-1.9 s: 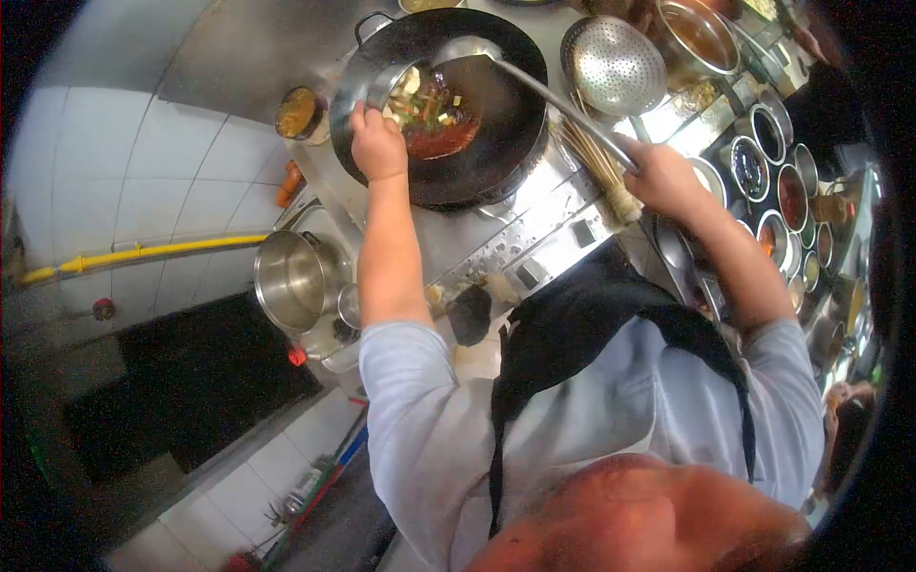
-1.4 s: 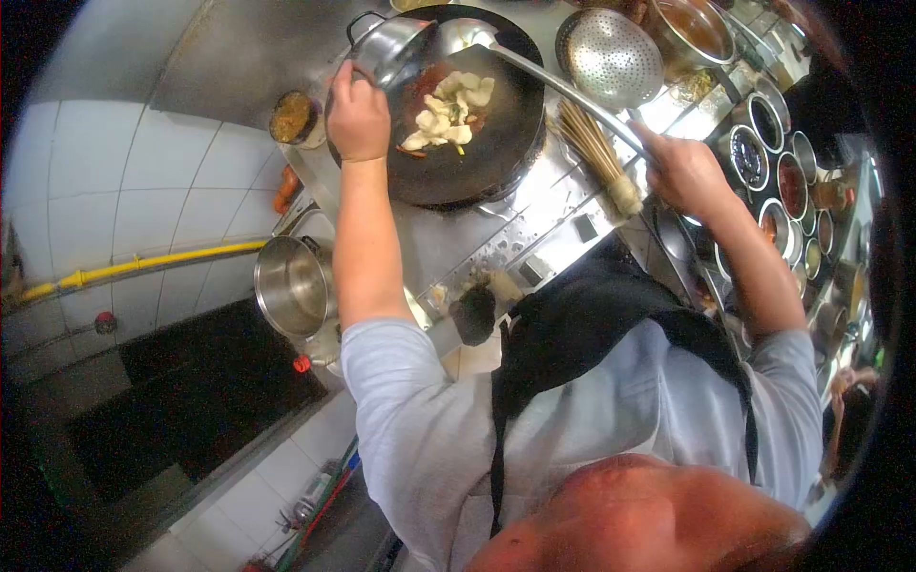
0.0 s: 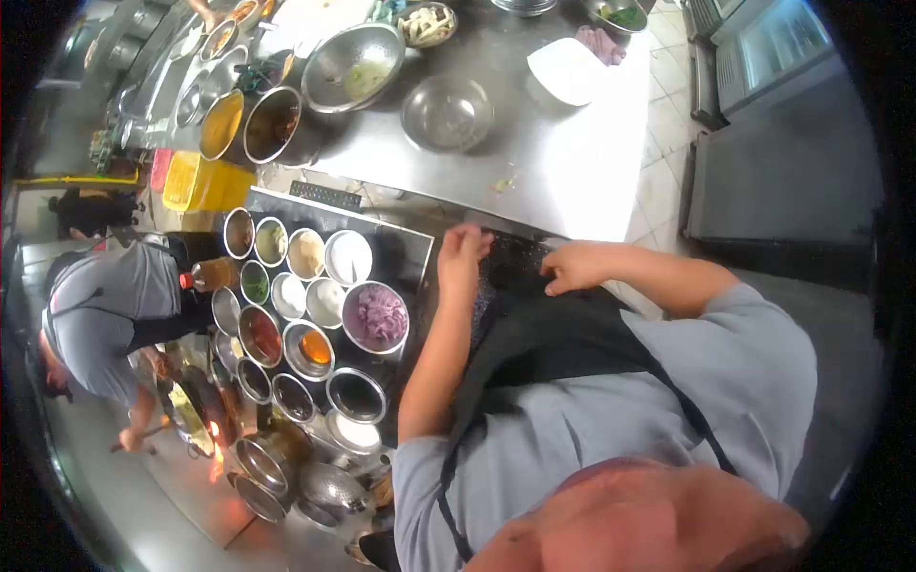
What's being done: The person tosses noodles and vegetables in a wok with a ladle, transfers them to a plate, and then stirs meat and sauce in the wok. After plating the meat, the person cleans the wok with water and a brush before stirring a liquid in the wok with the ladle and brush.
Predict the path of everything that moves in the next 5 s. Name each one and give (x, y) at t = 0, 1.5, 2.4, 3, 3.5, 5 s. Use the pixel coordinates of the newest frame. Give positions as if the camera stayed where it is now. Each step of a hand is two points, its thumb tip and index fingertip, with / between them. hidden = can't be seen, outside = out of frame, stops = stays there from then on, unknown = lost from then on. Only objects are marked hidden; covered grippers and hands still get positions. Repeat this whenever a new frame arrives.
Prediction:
steel ladle with wooden handle: hidden (330, 532) (308, 505) (356, 467) (346, 412) (330, 423)
left hand: (468, 233)/(473, 232) (464, 505)/(463, 498) (463, 506)/(464, 504) (453, 488)/(449, 485) (360, 407)/(363, 398) (362, 413)/(359, 408)
right hand: (550, 294)/(551, 279) (334, 524)/(333, 522) (314, 492)/(305, 493) (380, 466)/(363, 456) (382, 390)/(357, 393) (343, 416)/(345, 404)

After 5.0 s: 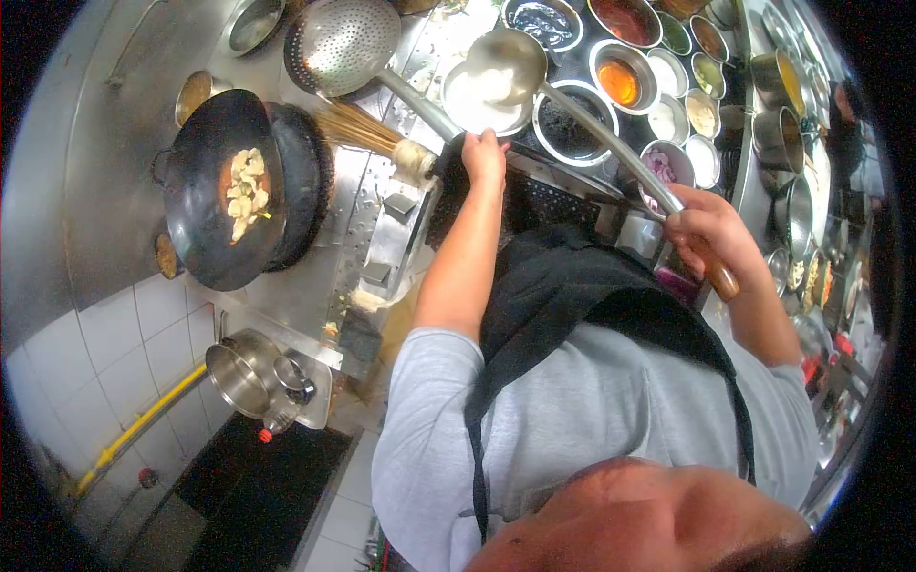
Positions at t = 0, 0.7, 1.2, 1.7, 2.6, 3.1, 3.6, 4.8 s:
steel ladle with wooden handle: (598, 134) (581, 141) (578, 134) (287, 194) (261, 164) (244, 180) (273, 198) (310, 160)
black wok: (226, 190) (226, 190) (226, 190) (226, 190) (226, 190) (226, 190) (237, 211) (226, 209)
dark cloth: (359, 336) (359, 336) (359, 336) (355, 328) (350, 313) (259, 251) (304, 264) (285, 266)
portion of sliced food and vegetables: (248, 192) (248, 192) (248, 192) (248, 192) (239, 193) (250, 203) (235, 196) (229, 194)
left hand: (489, 124)/(487, 116) (495, 121)/(494, 119) (498, 139)/(495, 147) (358, 323)/(339, 334) (341, 323)/(348, 306) (251, 272)/(263, 238) (289, 250)/(292, 235) (275, 265)/(270, 252)
right hand: (677, 220)/(654, 196) (642, 231)/(626, 198) (668, 235)/(646, 214) (381, 230)/(368, 194) (338, 141)/(301, 134) (305, 139)/(264, 139) (368, 136)/(309, 141) (425, 174)/(408, 150)

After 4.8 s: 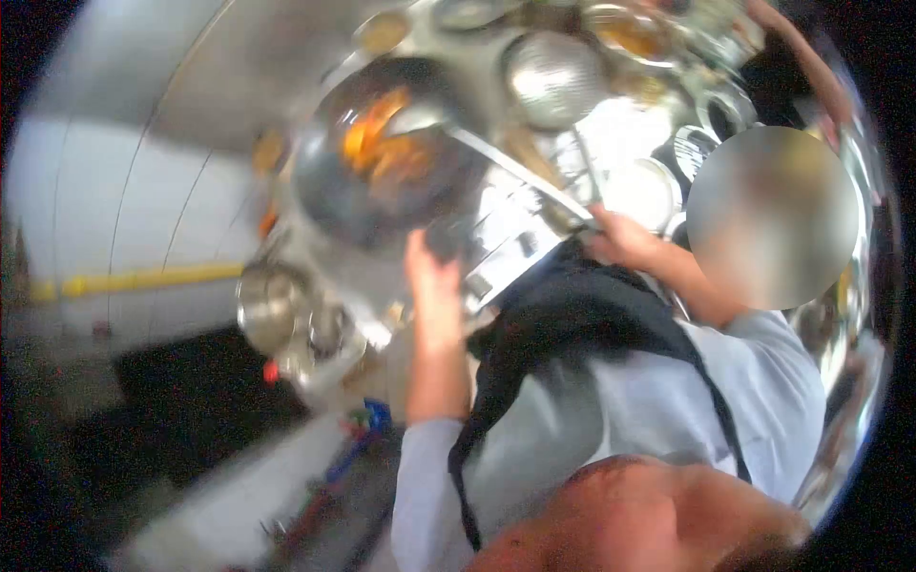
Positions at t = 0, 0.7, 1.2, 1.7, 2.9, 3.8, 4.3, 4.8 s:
steel ladle with wooden handle: (508, 164) (694, 79) (495, 123) (466, 164) (491, 135) (474, 163) (520, 151) (502, 161)
dark cloth: (449, 239) (440, 216) (423, 217) (422, 241) (419, 223) (421, 250) (411, 236) (426, 257)
left hand: (433, 232)/(431, 217) (410, 204)/(423, 195) (413, 197)/(421, 190) (430, 222)/(438, 216) (414, 200)/(425, 191) (425, 222)/(438, 215) (415, 207)/(427, 201) (423, 226)/(440, 215)
right hand: (596, 236)/(590, 209) (730, 118)/(720, 100) (598, 183)/(576, 146) (566, 187)/(533, 154) (613, 177)/(578, 139) (584, 172)/(542, 148) (649, 187)/(611, 150) (617, 164)/(569, 136)

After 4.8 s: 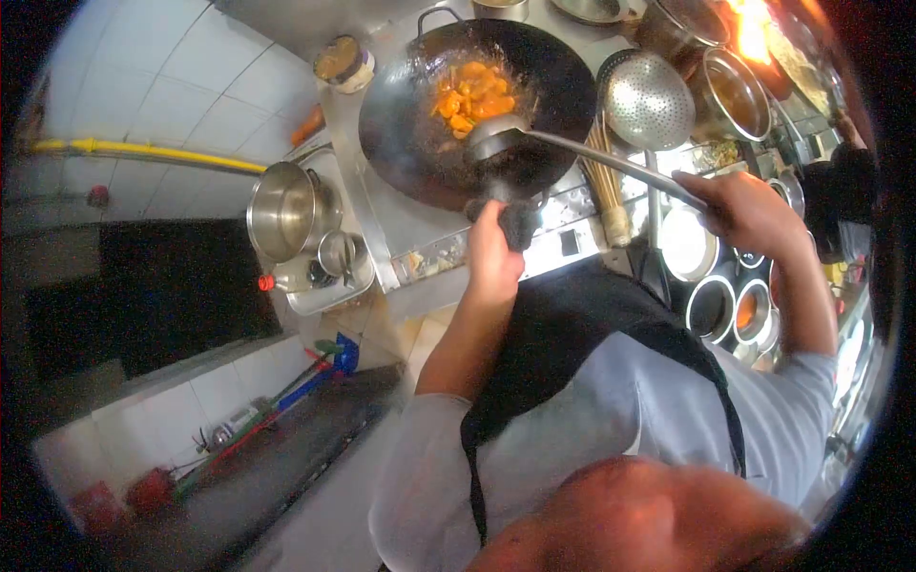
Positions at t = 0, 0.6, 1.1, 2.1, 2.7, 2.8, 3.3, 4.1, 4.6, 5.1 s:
steel ladle with wooden handle: (608, 160) (585, 156) (591, 126) (584, 162) (603, 179) (607, 166) (606, 259) (544, 517) outside (577, 566)
black wok: (477, 114) (469, 103) (465, 94) (464, 108) (462, 111) (465, 113) (519, 153) (620, 358) (662, 472) (657, 482)
dark cloth: (512, 222) (499, 199) (500, 191) (499, 219) (491, 212) (494, 215) (531, 279) (479, 404) (547, 457) (559, 471)
portion of sliced food and vegetables: (472, 97) (457, 101) (449, 92) (442, 76) (461, 119) (464, 120) (507, 163) (621, 427) outside (621, 566)
left hand: (492, 187)/(512, 183) (492, 176)/(505, 176) (490, 166)/(504, 166) (495, 201)/(506, 201) (481, 185)/(492, 188) (482, 185)/(492, 188) (533, 259)/(534, 261) (501, 390)/(505, 393) (563, 459)/(564, 453) (548, 475)/(576, 471)
right hand: (708, 213)/(677, 168) (686, 208)/(654, 168) (679, 218)/(663, 176) (683, 226)/(652, 179) (653, 297)/(660, 260) (659, 291)/(667, 250) (622, 312)/(618, 314) (512, 550)/(524, 514) outside (547, 558)/(561, 556)

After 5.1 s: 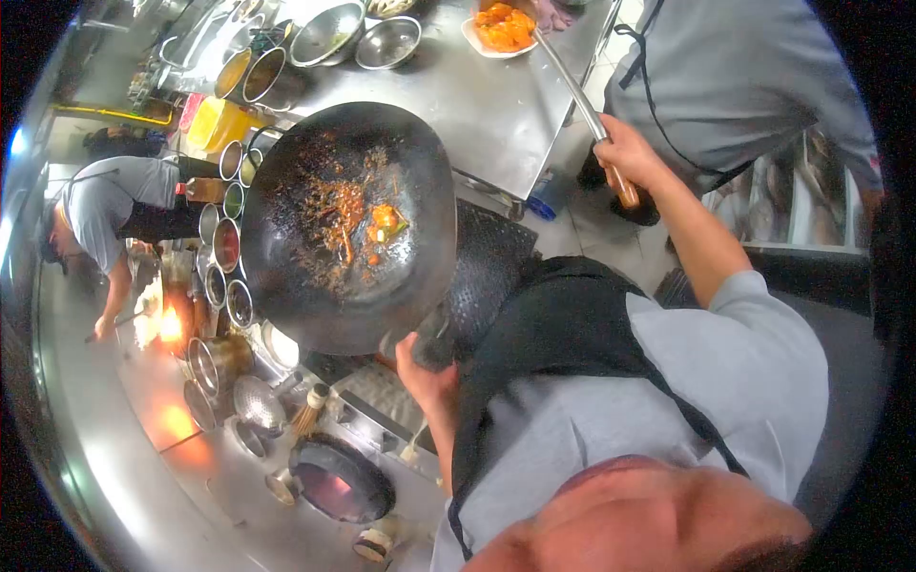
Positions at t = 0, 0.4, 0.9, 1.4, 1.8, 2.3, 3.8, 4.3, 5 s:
steel ladle with wooden handle: (570, 83) (570, 71) (568, 187) (461, 378) (427, 406) (523, 173) (539, 207) (440, 312) (434, 430)
black wok: (348, 229) (347, 250) (363, 314) (362, 344) (366, 332) (381, 288) (373, 331) (354, 348) (358, 337)
dark cloth: (428, 347) (429, 367) (438, 407) (433, 407) (445, 407) (449, 404) (441, 418) (434, 420) (422, 408)
left hand: (450, 342)/(415, 330) (450, 363)/(414, 352) (442, 408)/(424, 397) (425, 403)/(428, 398) (441, 400)/(442, 398) (461, 404)/(432, 386) (426, 415)/(425, 405) (422, 417)/(420, 410) (413, 399)/(419, 396)
right hand: (599, 146)/(588, 118) (616, 143)/(610, 103) (617, 274)/(602, 227) (536, 424)/(511, 386) (508, 436)/(485, 416) (592, 260)/(559, 223) (596, 288)/(574, 231) (540, 342)/(499, 312) (520, 468)/(496, 443)

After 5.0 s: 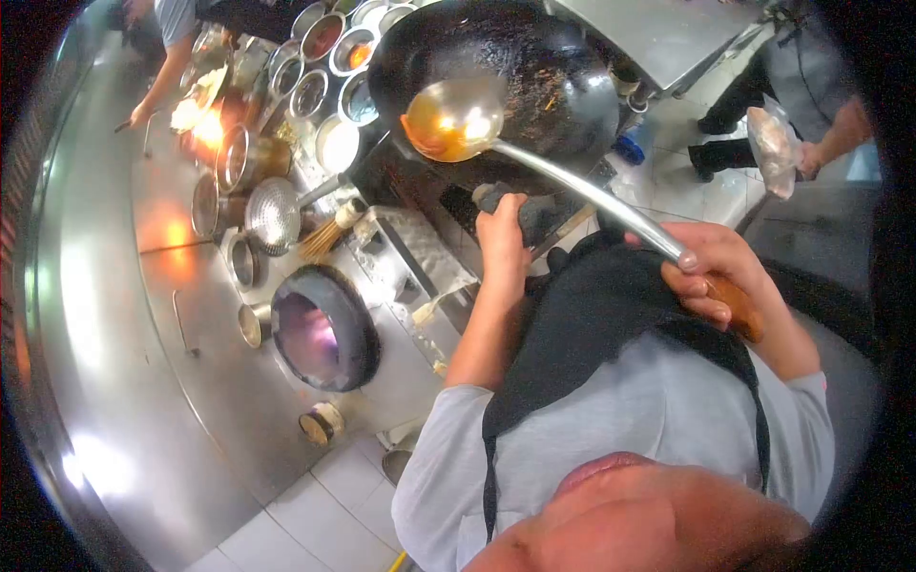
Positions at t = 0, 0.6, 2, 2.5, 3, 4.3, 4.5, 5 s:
steel ladle with wooden handle: (584, 189) (741, 14) (734, 35) (265, 194) hidden (220, 243) (238, 240) (213, 234)
black wok: (494, 97) (520, 35) (408, 154) (303, 324) (294, 331) stops
dark cloth: (522, 212) (564, 140) (500, 286) (362, 326) (319, 307) (364, 307) (378, 301) (359, 301)
left hand: (519, 193)/(523, 197) (578, 158)/(560, 123) (472, 266)/(480, 259) (343, 330)/(346, 324) (305, 316)/(312, 309) (350, 315)/(361, 310) (367, 304)/(378, 304) (350, 301)/(356, 303)
right hand: (688, 255)/(645, 235) (775, 84)/(768, 45) (743, 79)/(739, 70) (335, 181)/(323, 181) (257, 299)/(261, 298) (228, 242)/(230, 238) (243, 238)/(246, 233) (217, 213)/(219, 221)

